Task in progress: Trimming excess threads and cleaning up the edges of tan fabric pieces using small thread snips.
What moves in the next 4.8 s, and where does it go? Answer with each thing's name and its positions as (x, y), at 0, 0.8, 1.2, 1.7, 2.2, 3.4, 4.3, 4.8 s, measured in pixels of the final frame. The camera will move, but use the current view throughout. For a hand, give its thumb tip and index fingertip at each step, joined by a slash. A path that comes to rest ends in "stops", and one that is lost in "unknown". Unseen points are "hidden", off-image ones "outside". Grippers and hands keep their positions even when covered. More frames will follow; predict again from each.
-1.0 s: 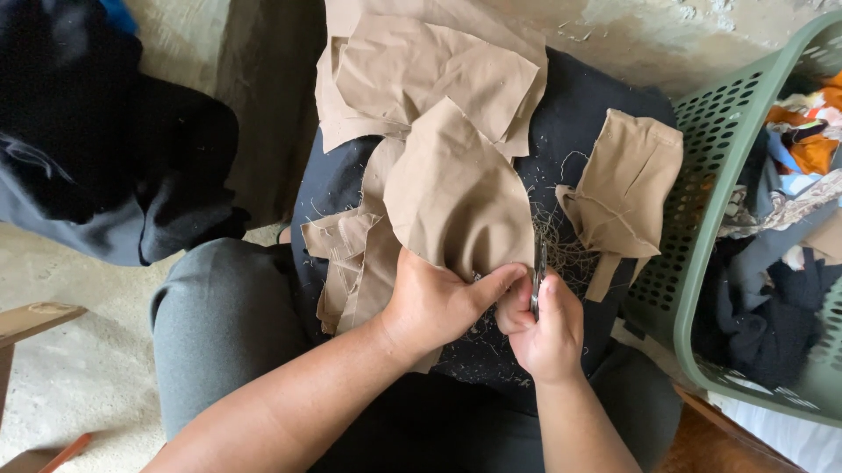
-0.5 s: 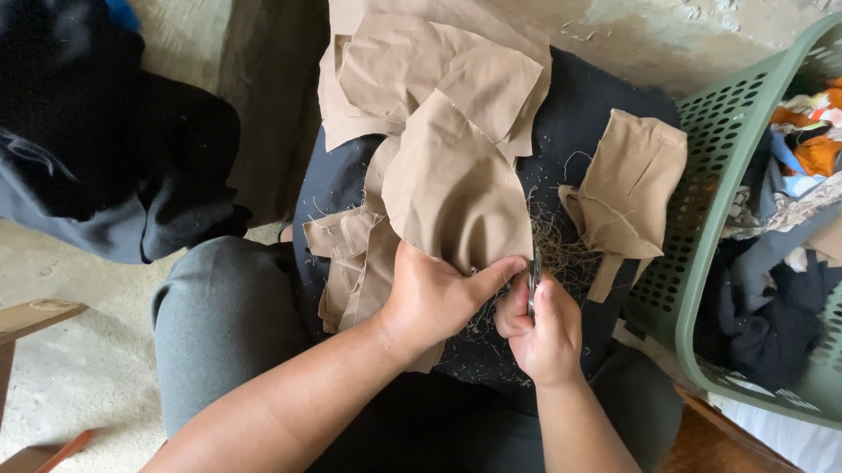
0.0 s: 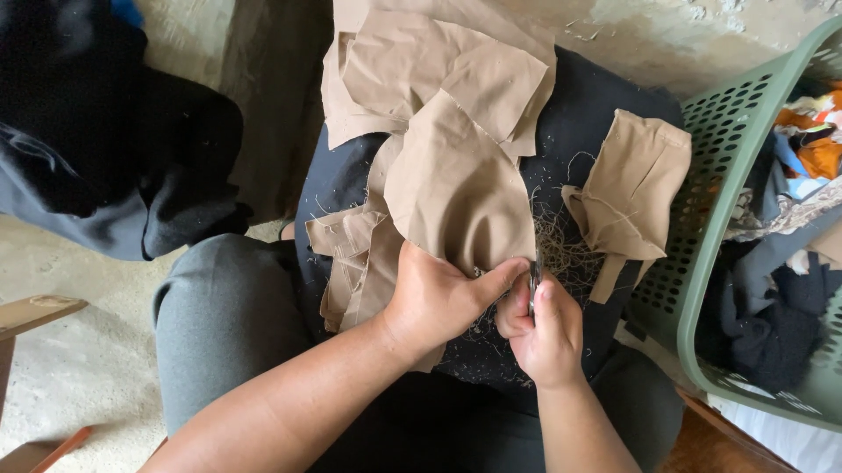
tan fabric piece: (459, 188) (459, 189) (457, 189) (457, 188) (458, 189) (469, 205) (501, 228) (476, 211)
small metal thread snips: (534, 284) (534, 276) (535, 273) (533, 277) (546, 276) (566, 264) (572, 275) (556, 277)
left hand: (519, 259)/(486, 218) (517, 259)/(487, 220) (519, 260)/(486, 221) (517, 254)/(486, 215) (516, 252)/(481, 214) (529, 277)/(501, 227) (511, 250)/(522, 229) (519, 252)/(491, 193)
right hand: (548, 283)/(515, 308) (544, 281)/(517, 307) (548, 280)/(517, 307) (545, 281)/(517, 308) (563, 276)/(522, 306) (550, 278)/(534, 267) (530, 275)/(531, 290) (522, 282)/(519, 294)

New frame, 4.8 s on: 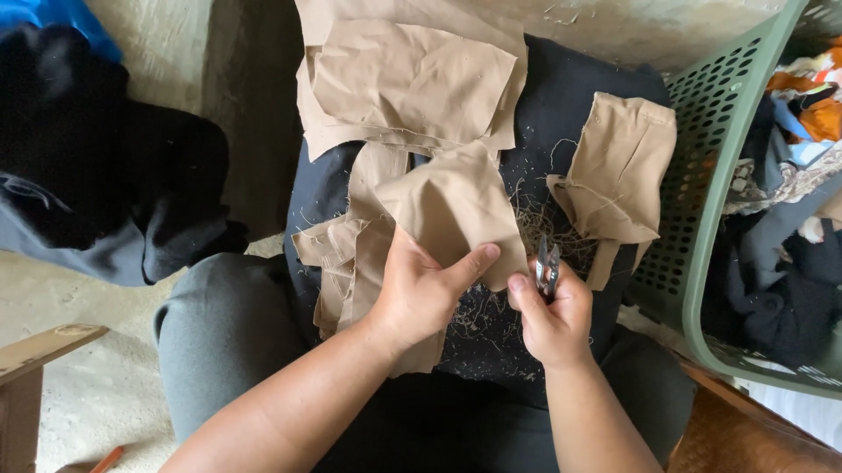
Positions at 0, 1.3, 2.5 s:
tan fabric piece: (458, 210) (433, 186) (430, 181)
small metal thread snips: (546, 269) (527, 282) (527, 279)
left hand: (500, 248)/(467, 191) (491, 241)/(452, 176) (486, 239)/(417, 149)
right hand: (513, 277)/(511, 289) (541, 286)/(514, 311) (539, 284)/(516, 309)

